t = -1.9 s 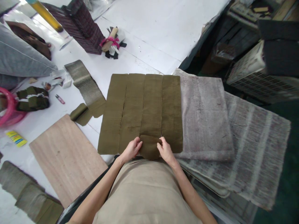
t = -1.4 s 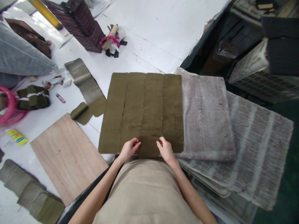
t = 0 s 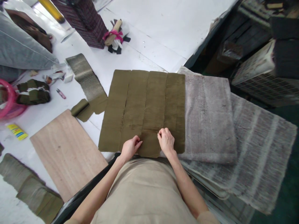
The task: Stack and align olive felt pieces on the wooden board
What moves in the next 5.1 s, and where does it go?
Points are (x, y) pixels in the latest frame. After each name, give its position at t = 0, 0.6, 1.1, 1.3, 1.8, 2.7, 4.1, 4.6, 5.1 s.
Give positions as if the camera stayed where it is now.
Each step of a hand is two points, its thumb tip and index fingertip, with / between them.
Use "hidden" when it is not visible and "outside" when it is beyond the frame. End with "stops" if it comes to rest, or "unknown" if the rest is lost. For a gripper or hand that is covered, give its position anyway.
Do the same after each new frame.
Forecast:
left hand: (141, 142)/(139, 143) (141, 142)/(139, 143) (141, 141)/(139, 143) (142, 139)/(139, 139) (148, 134)/(148, 132) (147, 133)/(144, 132) (146, 137)/(141, 134) stops
right hand: (160, 134)/(160, 134) (158, 134)/(159, 134) (157, 134)/(158, 135) (157, 135)/(157, 135) (157, 136)/(157, 135) (158, 136)/(162, 126) (157, 139)/(163, 126) stops

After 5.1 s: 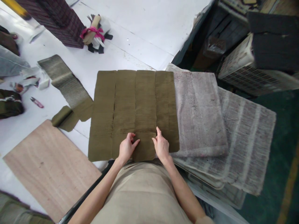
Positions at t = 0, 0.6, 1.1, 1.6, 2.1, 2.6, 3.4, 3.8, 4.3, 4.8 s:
left hand: (138, 140)/(134, 137) (137, 141)/(134, 137) (135, 141)/(132, 139) (136, 139)/(133, 137) (136, 138)/(133, 136) (136, 138)/(134, 136) (137, 138)/(134, 136) (136, 138)/(133, 137) (161, 142)/(166, 133) (160, 141)/(168, 134)
right hand: (154, 139)/(158, 128) (151, 140)/(152, 135) (150, 140)/(152, 141) (152, 138)/(153, 138) (152, 137)/(154, 138) (153, 137)/(154, 137) (153, 137)/(154, 135) (165, 141)/(166, 135) (166, 142)/(166, 132) (169, 141)/(174, 131)

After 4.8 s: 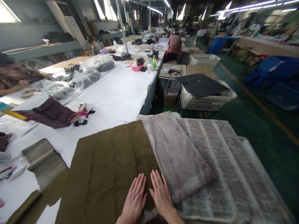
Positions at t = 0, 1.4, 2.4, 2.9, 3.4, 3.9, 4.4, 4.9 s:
left hand: (143, 193)/(147, 179) (141, 201)/(143, 193) (156, 186)/(155, 175) unknown
right hand: (151, 188)/(151, 173) (214, 182)/(213, 185) (234, 220)/(227, 211) outside outside outside outside outside

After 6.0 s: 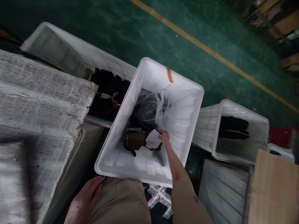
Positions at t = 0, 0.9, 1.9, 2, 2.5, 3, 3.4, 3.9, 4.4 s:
stack of olive felt pieces: (156, 142) hidden (153, 142) (152, 144) outside outside outside outside outside
white paper sheet: (153, 139) hidden (152, 148) (151, 149) (112, 197) outside outside (157, 169) (152, 183)
white paper sheet: hidden hidden hidden hidden (81, 207) outside outside outside outside
left hand: (101, 188)/(103, 179) (116, 177)/(121, 169) (121, 172)/(123, 163) (125, 169)/(123, 157) (90, 220)/(102, 193) outside outside outside/(96, 217) outside

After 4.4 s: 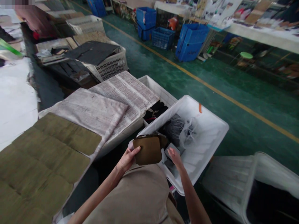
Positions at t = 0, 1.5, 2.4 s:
stack of olive felt pieces: (148, 149) (169, 148) (148, 151)
white paper sheet: (131, 144) (149, 142) hidden
left hand: (140, 147)/(142, 142) (149, 136)/(147, 136) (145, 155)/(147, 147)
right hand: (169, 145)/(166, 144) (176, 150)/(178, 145) (165, 140)/(159, 141)

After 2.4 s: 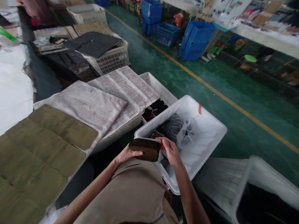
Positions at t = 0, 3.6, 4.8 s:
stack of olive felt pieces: (145, 149) outside outside
left hand: (142, 153)/(144, 146) outside outside
right hand: (163, 140)/(157, 140) outside outside

